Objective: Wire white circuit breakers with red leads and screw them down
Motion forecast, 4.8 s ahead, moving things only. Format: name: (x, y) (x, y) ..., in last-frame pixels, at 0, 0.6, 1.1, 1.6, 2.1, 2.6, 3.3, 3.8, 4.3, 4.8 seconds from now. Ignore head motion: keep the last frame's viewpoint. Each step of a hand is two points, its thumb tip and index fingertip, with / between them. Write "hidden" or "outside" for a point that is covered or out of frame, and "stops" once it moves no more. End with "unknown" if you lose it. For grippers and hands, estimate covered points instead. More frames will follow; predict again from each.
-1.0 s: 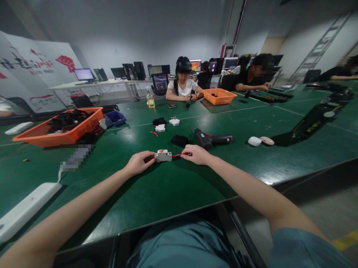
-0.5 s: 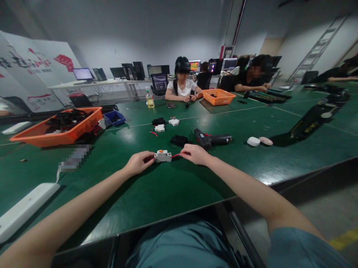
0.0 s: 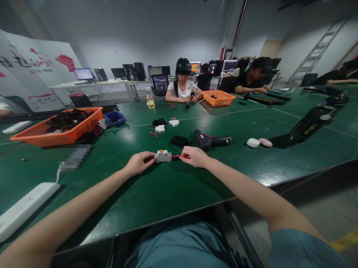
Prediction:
black cordless screwdriver: (209, 141) (209, 141) (209, 141) (209, 141) (209, 141) (209, 141) (209, 141) (209, 141) (199, 142) (196, 143)
right hand: (180, 158)/(183, 159) (180, 157)/(180, 159) (179, 159)/(179, 157) (179, 159)/(178, 155) (179, 160)/(178, 155) (179, 160)/(178, 155) (179, 160)/(178, 155) (196, 139)/(191, 136) (213, 145)/(206, 136) (207, 147)/(211, 145)

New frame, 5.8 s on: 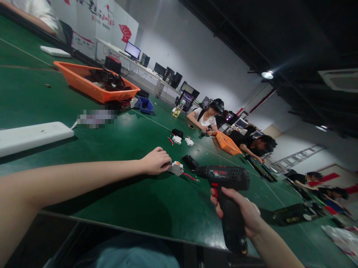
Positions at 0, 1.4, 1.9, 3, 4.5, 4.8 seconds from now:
black cordless screwdriver: (229, 192) (226, 186) (236, 181) (216, 177) stops
right hand: (220, 186)/(213, 194) (214, 182)/(210, 190) (224, 176)/(217, 182) (213, 182)/(218, 182) stops

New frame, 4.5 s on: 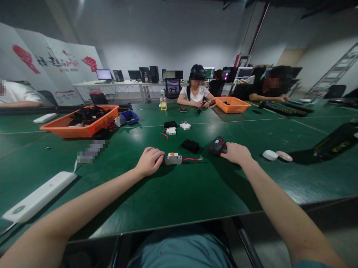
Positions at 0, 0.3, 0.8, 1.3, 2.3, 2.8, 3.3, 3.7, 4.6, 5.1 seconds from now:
red lead with ring terminal: (192, 159) (192, 159) (192, 159) (192, 159) (190, 159) (189, 160) (192, 160) (177, 161) stops
black cordless screwdriver: (219, 147) (219, 147) (219, 147) (217, 147) (228, 150) (228, 150) (228, 150) (228, 150) (228, 150) (216, 148)
left hand: (163, 157)/(165, 156) (163, 156)/(165, 156) (163, 157)/(165, 156) (163, 156)/(166, 156) (167, 160)/(166, 159) (166, 161)/(167, 158) (171, 160)/(175, 154) (185, 165)/(187, 161) (179, 161)/(180, 159) (168, 163)/(168, 161)
right hand: (220, 153)/(227, 149) (220, 152)/(227, 149) (220, 152)/(226, 149) (220, 153)/(224, 142) (200, 161)/(198, 161) (199, 163)/(197, 161) (203, 157)/(201, 154) (205, 155)/(202, 153) (216, 146)/(215, 142) (213, 148)/(212, 144)

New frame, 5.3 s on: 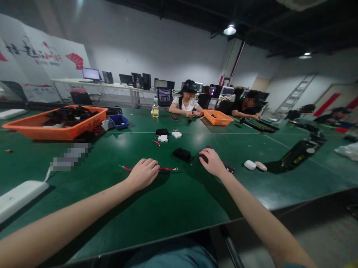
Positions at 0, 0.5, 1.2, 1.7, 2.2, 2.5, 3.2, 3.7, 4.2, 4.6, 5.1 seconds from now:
black cordless screwdriver: (227, 167) (220, 160) (220, 160) (220, 160) (220, 160) (220, 160) (220, 160) (226, 162) (229, 160) stops
black terminal block: (182, 155) (182, 154) (182, 154) (183, 154) (197, 151) (197, 148) (190, 161) (192, 164) stops
right hand: (201, 158)/(199, 154) (189, 158)/(186, 152) (198, 153)/(194, 149) (189, 156)/(192, 148) (196, 153)/(199, 146) (202, 148)/(205, 144) (188, 163)/(188, 155) (202, 156)/(201, 152) (207, 158)/(204, 157) (204, 159)/(205, 160) (198, 153)/(196, 156)

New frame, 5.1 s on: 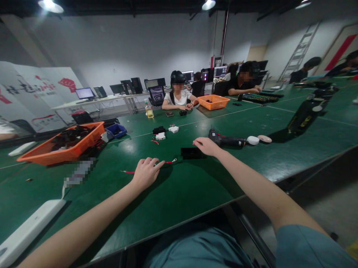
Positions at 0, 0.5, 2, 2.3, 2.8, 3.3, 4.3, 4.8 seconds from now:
black terminal block: (192, 153) (193, 158) (186, 158) (186, 157) (183, 160) stops
right hand: (194, 142)/(194, 145) (191, 146)/(193, 149) (190, 150)/(196, 154) (190, 149)/(196, 154) (187, 150)/(195, 158) (198, 149)/(196, 149) (202, 148)/(201, 149) (200, 148)/(200, 149)

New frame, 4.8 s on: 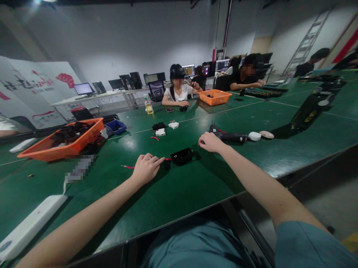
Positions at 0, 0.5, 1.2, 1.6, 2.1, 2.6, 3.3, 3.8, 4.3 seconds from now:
left hand: (160, 164)/(165, 158) (159, 164)/(165, 158) (160, 164)/(165, 158) (160, 164)/(165, 158) (160, 164)/(165, 158) (159, 164)/(165, 158) (158, 165)/(164, 160) (156, 163)/(158, 165) (155, 163)/(157, 164)
right hand: (200, 144)/(201, 145) (200, 144)/(200, 146) (200, 144)/(200, 145) (198, 147)/(200, 147) (199, 145)/(197, 145) (200, 146)/(198, 146) (190, 145)/(190, 144) (172, 156)/(171, 156) (172, 156)/(172, 156)

